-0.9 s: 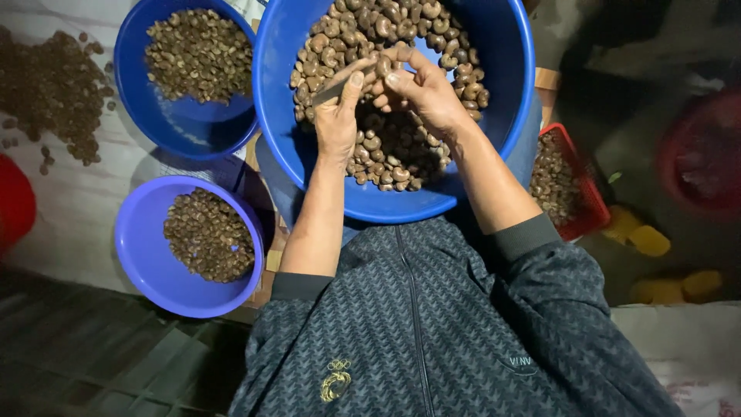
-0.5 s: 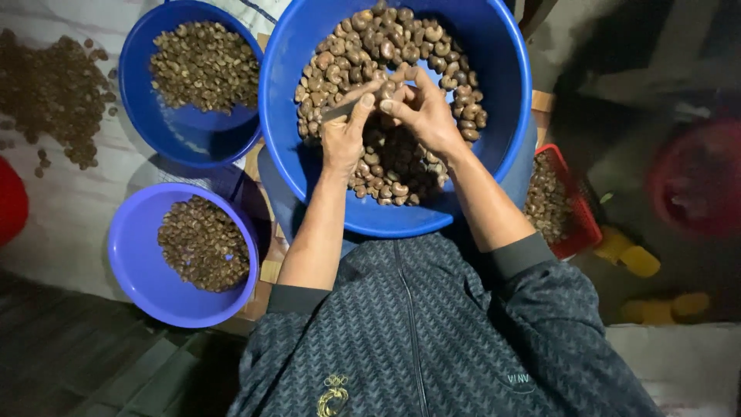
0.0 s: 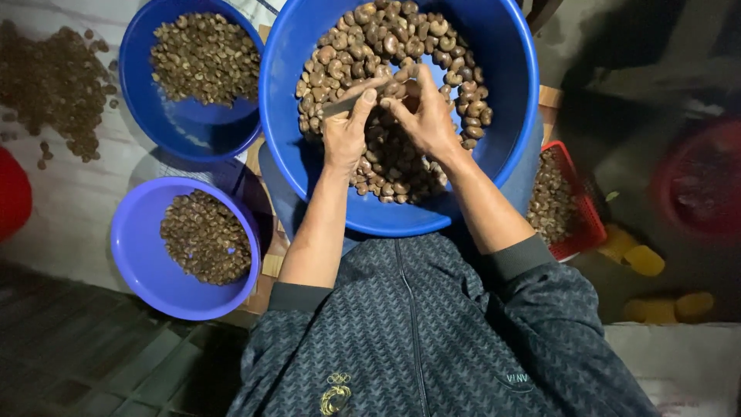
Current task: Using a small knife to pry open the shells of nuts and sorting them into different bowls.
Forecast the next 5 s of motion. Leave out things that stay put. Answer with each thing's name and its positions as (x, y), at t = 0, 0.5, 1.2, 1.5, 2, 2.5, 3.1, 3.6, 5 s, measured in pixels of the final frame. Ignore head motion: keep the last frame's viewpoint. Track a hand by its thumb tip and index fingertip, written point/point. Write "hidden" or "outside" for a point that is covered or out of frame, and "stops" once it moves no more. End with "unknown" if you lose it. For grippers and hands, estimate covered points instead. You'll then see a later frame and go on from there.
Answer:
small dark knife: (340, 107) (340, 110) (340, 107) (342, 110) (347, 110) (354, 114) hidden hidden (333, 106)
brown cashew nut: (394, 88) (393, 90) (390, 90) (391, 90) (447, 84) hidden hidden hidden hidden
left hand: (372, 96)/(380, 83) (376, 97)/(381, 84) (375, 97)/(381, 86) (376, 100)/(384, 88) (374, 101)/(381, 91) (377, 104)/(382, 95) (365, 99)/(362, 86) (362, 95)/(354, 77) (362, 94)/(369, 76)
right hand: (387, 105)/(399, 81) (391, 98)/(394, 80) (388, 101)/(391, 75) (391, 103)/(393, 76) (447, 98)/(450, 83) (577, 187)/(590, 175) (394, 93)/(398, 84) (379, 84)/(381, 68) (396, 93)/(385, 68)

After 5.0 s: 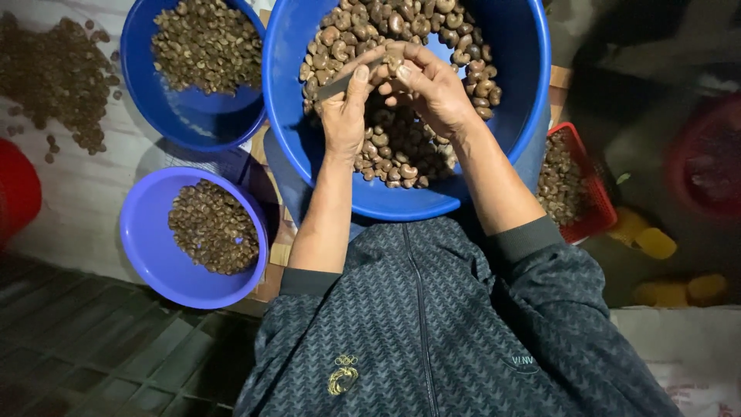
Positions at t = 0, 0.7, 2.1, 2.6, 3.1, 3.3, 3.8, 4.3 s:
left hand: (364, 73)/(371, 53) (371, 76)/(380, 63) (372, 74)/(379, 60) (380, 78)/(387, 63) (374, 76)/(381, 56) (375, 77)/(385, 60) (376, 79)/(383, 60) (366, 73)/(370, 56)
right hand: (400, 71)/(387, 45) (394, 86)/(390, 51) (392, 86)/(393, 60) (401, 75)/(390, 53) (404, 71)/(387, 49) (402, 66)/(389, 50) (401, 65)/(388, 48) (408, 64)/(395, 48)

